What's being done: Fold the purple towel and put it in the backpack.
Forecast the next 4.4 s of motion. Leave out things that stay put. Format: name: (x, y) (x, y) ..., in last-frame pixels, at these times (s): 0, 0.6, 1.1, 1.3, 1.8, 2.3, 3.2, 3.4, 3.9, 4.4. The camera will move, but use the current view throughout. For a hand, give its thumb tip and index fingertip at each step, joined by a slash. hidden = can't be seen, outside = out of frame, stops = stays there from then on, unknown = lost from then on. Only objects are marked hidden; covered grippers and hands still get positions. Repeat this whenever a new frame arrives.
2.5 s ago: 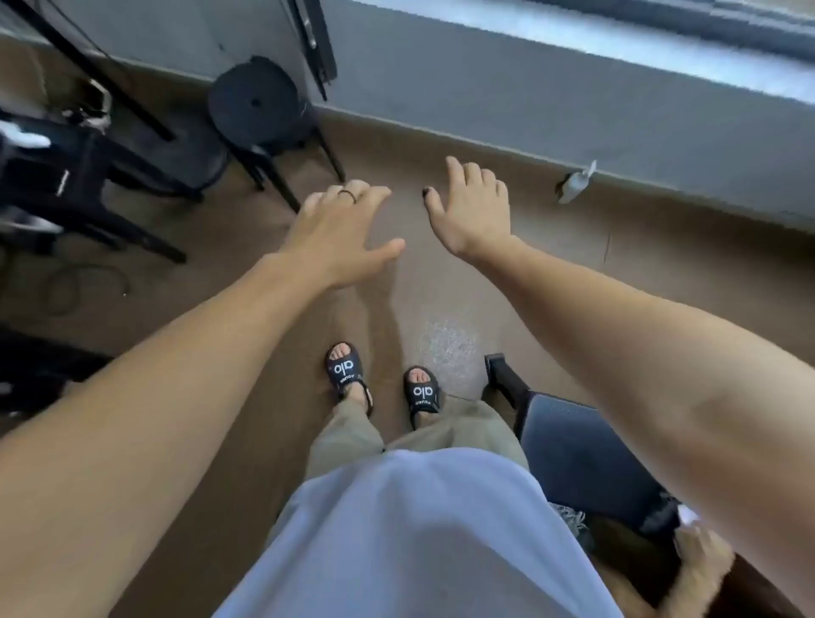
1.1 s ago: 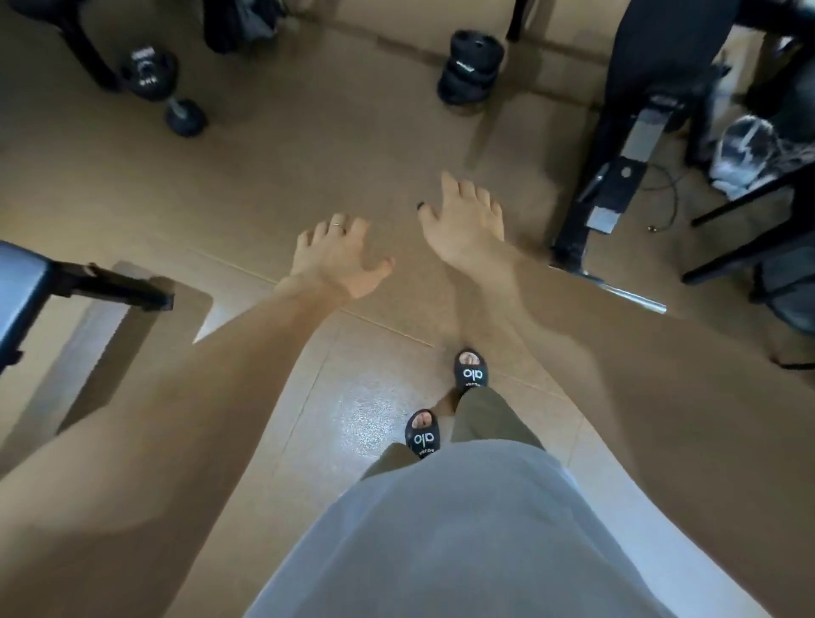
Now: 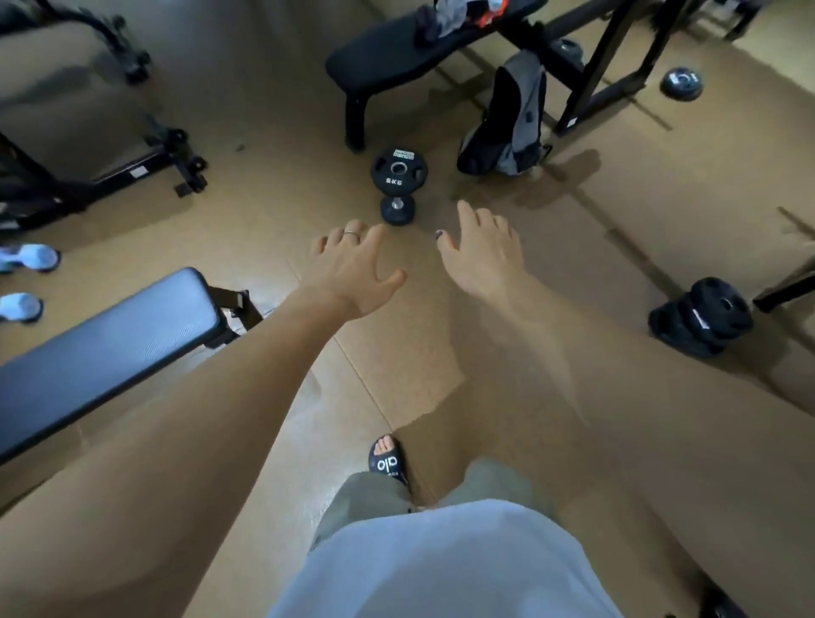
purple towel: (425, 24) (425, 24) (425, 24) (425, 24) (425, 24) (425, 24) (400, 34) (396, 37) (392, 32) (400, 31)
left hand: (405, 266)/(382, 225) (415, 46)/(400, 28) outside outside outside outside (390, 33)/(388, 25) (391, 24)/(384, 22) (386, 13)/(382, 14) (392, 17)/(387, 9)
right hand: (443, 230)/(465, 201) (445, 32)/(460, 20) outside outside outside outside (405, 21)/(405, 19) (397, 13)/(395, 13) (394, 5)/(390, 13) outside/(404, 2)

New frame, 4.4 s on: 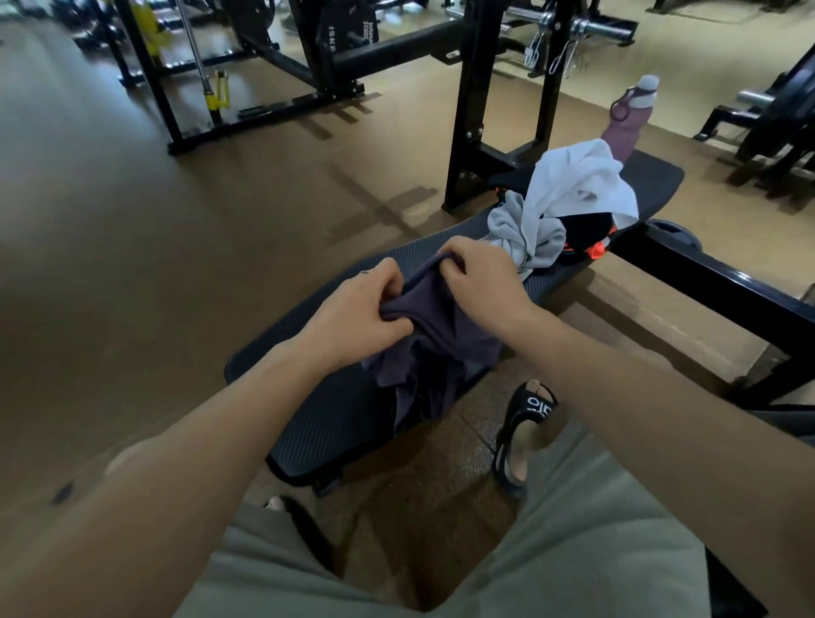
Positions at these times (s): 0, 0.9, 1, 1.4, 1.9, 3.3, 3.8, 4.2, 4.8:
purple towel: (430, 342) (391, 332) (388, 344) (388, 323) (405, 258) (394, 330) (391, 342) (403, 327) (413, 267)
left hand: (407, 321)/(390, 301) (401, 261)/(387, 287) (409, 250)/(408, 272) (372, 250)/(370, 250) (308, 199)/(318, 203) (415, 276)/(399, 278) (388, 297)/(368, 294) (400, 310)/(376, 322) (362, 292)/(334, 318)
right hand: (449, 257)/(440, 264) (483, 275)/(469, 263) (437, 291)/(428, 270) (456, 241)/(452, 246) (492, 212)/(489, 223) (428, 245)/(421, 227) (432, 253)/(421, 262) (451, 205)/(426, 211) (465, 145)/(443, 147)

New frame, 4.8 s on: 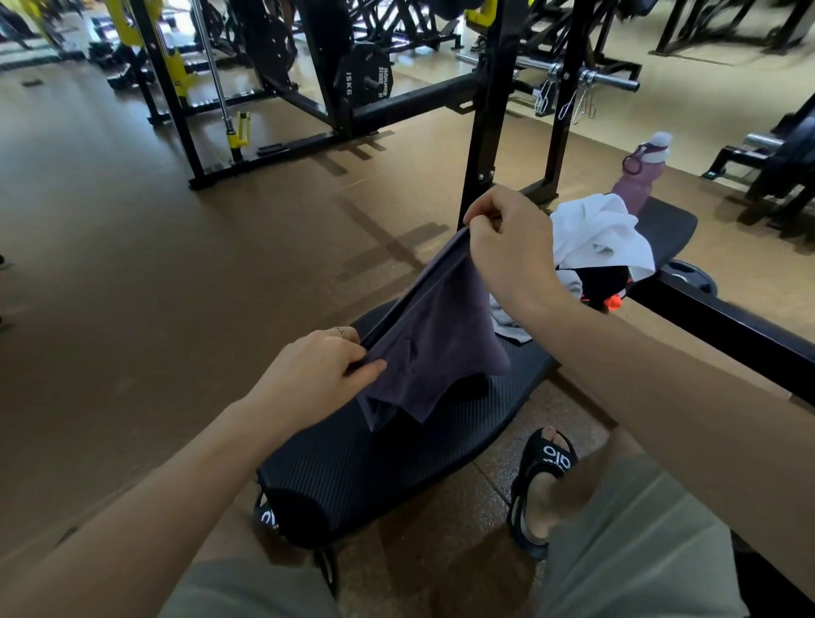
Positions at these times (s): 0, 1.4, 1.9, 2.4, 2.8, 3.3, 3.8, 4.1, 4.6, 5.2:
purple towel: (436, 338) (412, 349) (413, 314) (411, 344) (363, 402) (372, 408) (376, 398) (380, 393) (408, 353) (416, 343)
left hand: (384, 361)/(356, 389) (324, 337)/(306, 358) (319, 309)/(313, 310) (340, 296)/(337, 290) (389, 307)/(370, 292) (388, 320)/(357, 304) (378, 322)/(365, 311) (373, 340)/(367, 332) (346, 360)/(342, 372) (304, 362)/(298, 373)
right hand: (489, 224)/(467, 225) (519, 252)/(512, 254) (527, 262)/(533, 264) (550, 296)/(539, 298) (390, 304)/(369, 283) (382, 303)/(376, 307) (400, 301)/(381, 300) (401, 289)/(386, 287) (456, 254)/(434, 253) (496, 232)/(472, 227)

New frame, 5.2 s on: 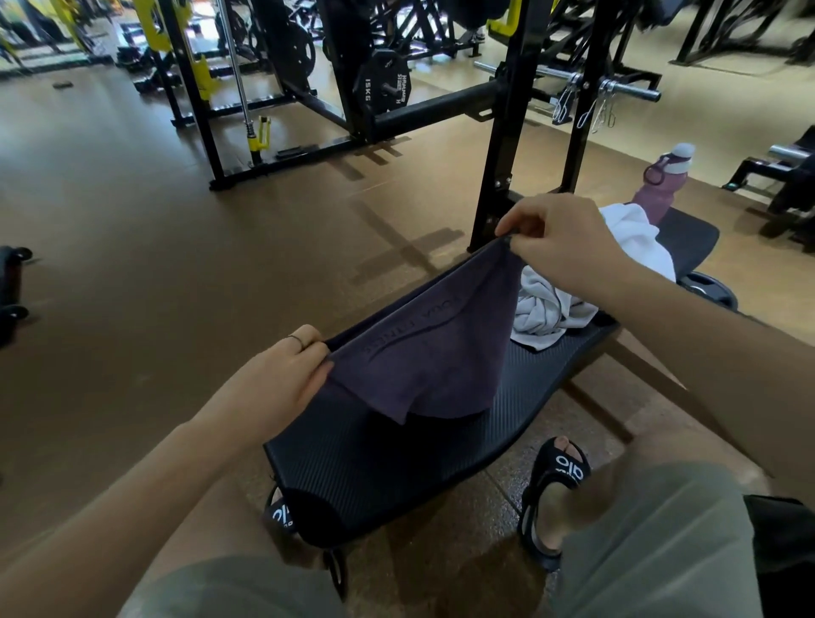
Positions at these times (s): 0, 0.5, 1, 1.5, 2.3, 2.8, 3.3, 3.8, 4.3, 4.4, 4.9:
purple towel: (436, 347) (412, 324) (409, 327) (411, 327) (386, 298) (410, 365) (420, 390) (423, 390) (424, 386) (421, 385) (441, 367)
left hand: (328, 362)/(321, 373) (297, 304)/(291, 296) (296, 289)/(299, 296) (297, 296)/(296, 288) (266, 241)/(268, 234) (345, 445)/(348, 439) (394, 512)/(402, 496) (329, 381)/(309, 361) (323, 370)/(316, 367) (321, 364)/(315, 364) (330, 315)/(347, 320)
right hand: (521, 239)/(496, 234) (555, 239)/(534, 233) (548, 250)/(538, 244) (551, 247)/(541, 241) (492, 200)/(479, 199) (516, 386)/(508, 385) (550, 430)/(536, 415) (395, 533)/(371, 497) (387, 518)/(380, 508) (387, 516)/(377, 506) (456, 427)/(454, 430)

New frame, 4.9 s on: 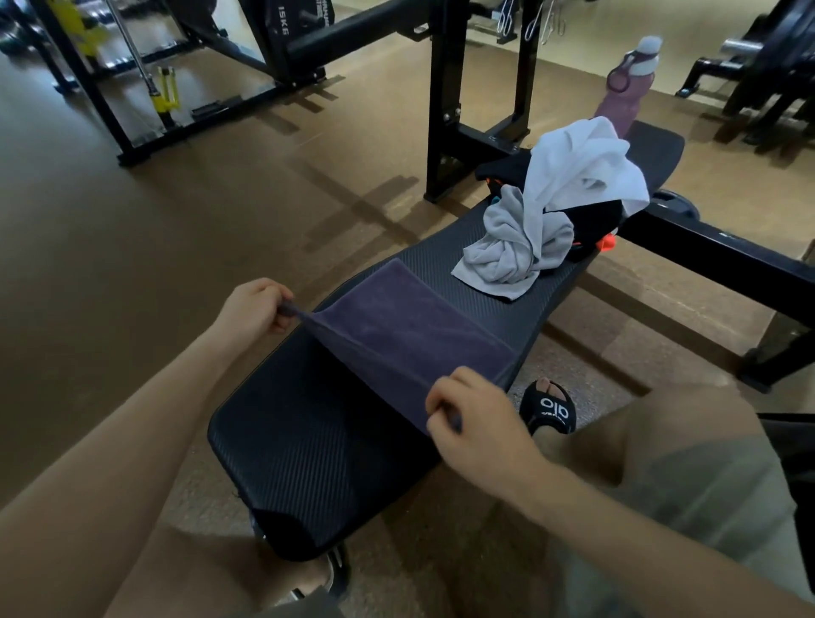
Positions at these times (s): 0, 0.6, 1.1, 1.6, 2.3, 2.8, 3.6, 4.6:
purple towel: (407, 342) (421, 341) (430, 337) (435, 335) (440, 341) (438, 332) (427, 333) (420, 326)
left hand: (269, 300)/(292, 303) (375, 259)/(378, 262) (391, 254)/(391, 258) (395, 256)/(392, 261) (422, 283)/(407, 265) (477, 432)/(463, 395) (463, 423)/(449, 414) (413, 353)/(402, 358)
right hand: (433, 412)/(432, 415) (504, 355)/(504, 356) (507, 345)/(512, 351) (513, 334)/(519, 339) (512, 333)/(514, 323) (523, 369)/(517, 361) (496, 368)/(488, 371) (461, 332)/(483, 320)

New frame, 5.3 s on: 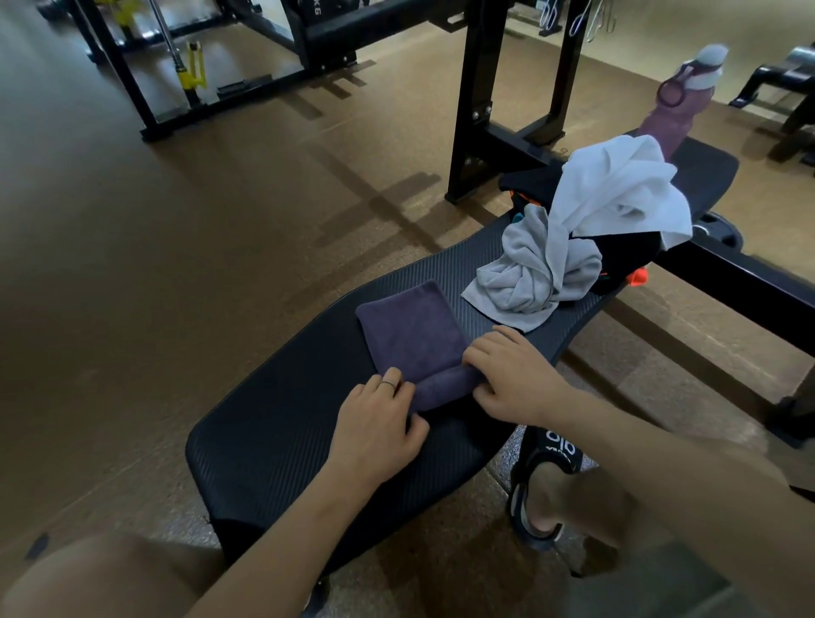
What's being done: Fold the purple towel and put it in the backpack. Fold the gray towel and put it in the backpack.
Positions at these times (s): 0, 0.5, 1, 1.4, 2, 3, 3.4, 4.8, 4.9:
purple towel: (418, 347) (419, 353) (417, 351) (416, 342) (422, 339) outside outside hidden hidden
left hand: (417, 411)/(409, 405) (381, 363)/(385, 375) (385, 365)/(379, 354) (403, 394)/(405, 363) (390, 334)/(383, 326) (797, 517)/outside outside (525, 335)/(527, 305) (519, 331)/(524, 303)
right hand: (484, 386)/(477, 373) (466, 347)/(467, 343) (473, 357)/(465, 342) (470, 388)/(459, 363) (456, 321)/(454, 313) outside outside (547, 304)/(563, 264) (539, 287)/(554, 253)

